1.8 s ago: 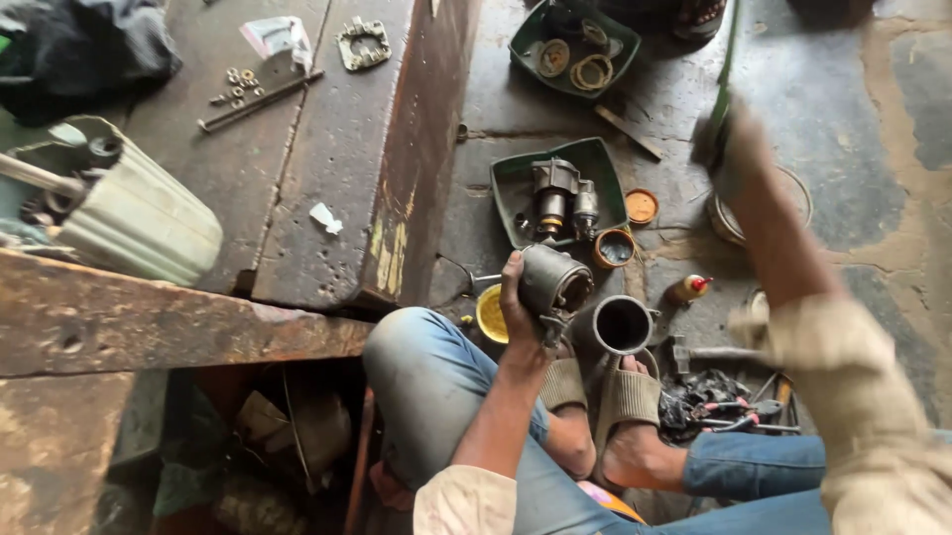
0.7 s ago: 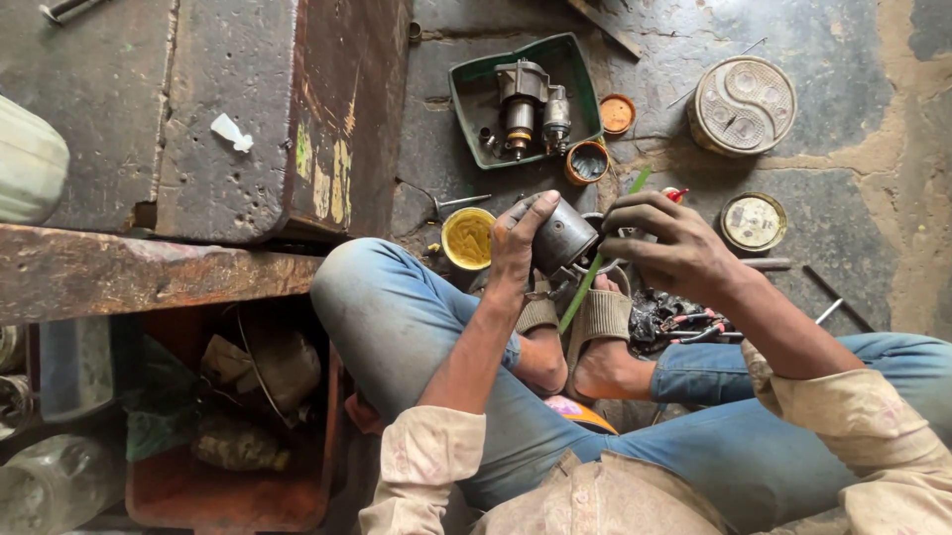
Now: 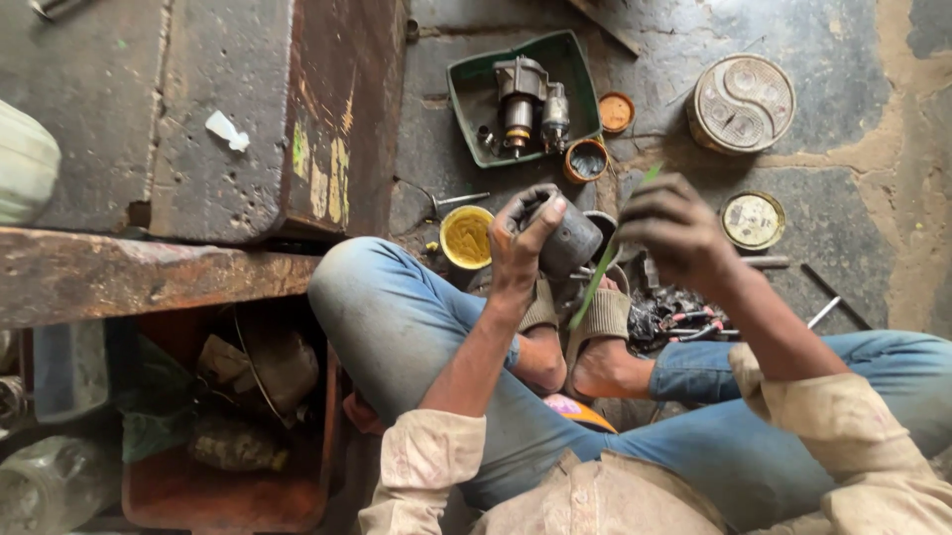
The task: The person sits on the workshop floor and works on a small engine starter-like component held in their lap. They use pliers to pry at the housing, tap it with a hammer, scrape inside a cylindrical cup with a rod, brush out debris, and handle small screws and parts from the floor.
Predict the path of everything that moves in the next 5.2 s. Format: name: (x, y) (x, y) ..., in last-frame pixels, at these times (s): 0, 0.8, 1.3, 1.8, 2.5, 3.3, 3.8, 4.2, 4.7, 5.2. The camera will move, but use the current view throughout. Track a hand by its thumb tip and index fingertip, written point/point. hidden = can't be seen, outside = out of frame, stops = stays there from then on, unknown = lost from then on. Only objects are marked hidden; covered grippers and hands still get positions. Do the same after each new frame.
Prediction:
green hacksaw blade: (613, 248) (596, 261) (616, 237) (618, 240) (622, 224) (604, 241) (592, 253) (621, 220) (630, 207) (636, 195)
left hand: (556, 204)/(556, 194) (558, 209)/(542, 188) (553, 204)/(541, 190) (555, 203)/(541, 188) (551, 203)/(540, 189) (547, 198)/(532, 184) (544, 197)/(534, 186) (547, 198)/(537, 188) (545, 197)/(535, 189) (536, 198)/(534, 190)
right hand: (632, 251)/(616, 240) (620, 262)/(607, 248) (640, 245)/(625, 237) (631, 237)/(619, 236) (643, 223)/(630, 217) (634, 220)/(621, 220) (629, 235)/(614, 228) (637, 220)/(628, 210) (646, 208)/(635, 201) (661, 197)/(652, 184)

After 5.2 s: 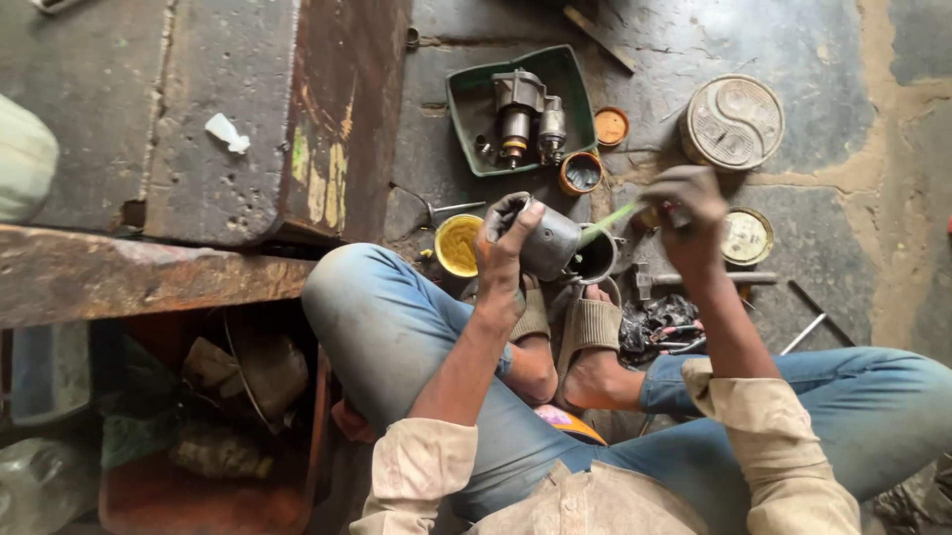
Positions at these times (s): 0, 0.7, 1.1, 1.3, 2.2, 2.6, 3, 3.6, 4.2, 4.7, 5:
grey cylindrical starter motor housing: (543, 241) (577, 235) (574, 226) (539, 228) (505, 222) (510, 224) (506, 225) (516, 229) (532, 237) (535, 241) (482, 226)
green hacksaw blade: (629, 210) (674, 183) (659, 218) (624, 264) (576, 280) (556, 298) (554, 292) (560, 296) (569, 283) (573, 291) (601, 307)
left hand: (531, 209)/(529, 201) (533, 203)/(584, 210) (539, 214)/(566, 200) (495, 200)/(527, 183) (483, 213)/(489, 176) (484, 214)/(487, 177) (474, 211)/(485, 177) (482, 209)/(500, 181) (507, 209)/(529, 185) (506, 209)/(523, 184) (433, 203)/(464, 167)
right hand: (653, 212)/(645, 198) (631, 196)/(644, 185) (637, 200)/(645, 195) (634, 243)/(635, 243) (574, 299)/(585, 260) (554, 310)/(558, 268) (554, 306)/(558, 275) (565, 306)/(561, 272) (574, 301)/(567, 268) (576, 318)/(574, 287) (608, 332)/(609, 293)

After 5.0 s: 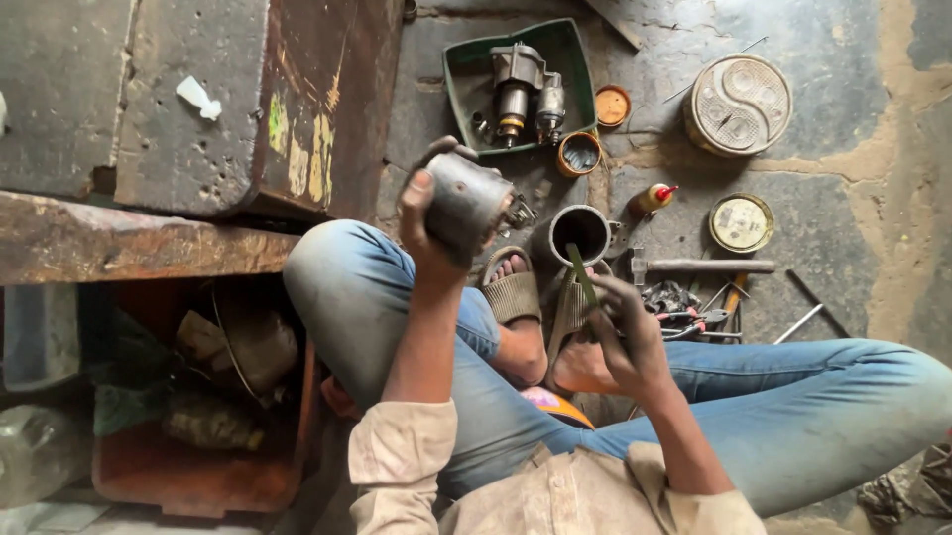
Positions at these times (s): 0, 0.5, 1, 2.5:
grey cylindrical starter motor housing: (467, 204) (494, 211) (503, 214) (470, 197)
green hacksaw blade: (588, 290) (546, 251) (539, 266) hidden
left hand: (416, 178)/(451, 141) (459, 190)/(480, 152) (474, 193)/(489, 156) (423, 171)/(451, 136)
right hand: (594, 315)/(596, 276) (552, 272)/(550, 229) (539, 278)/(541, 242) (547, 264)/(539, 234)

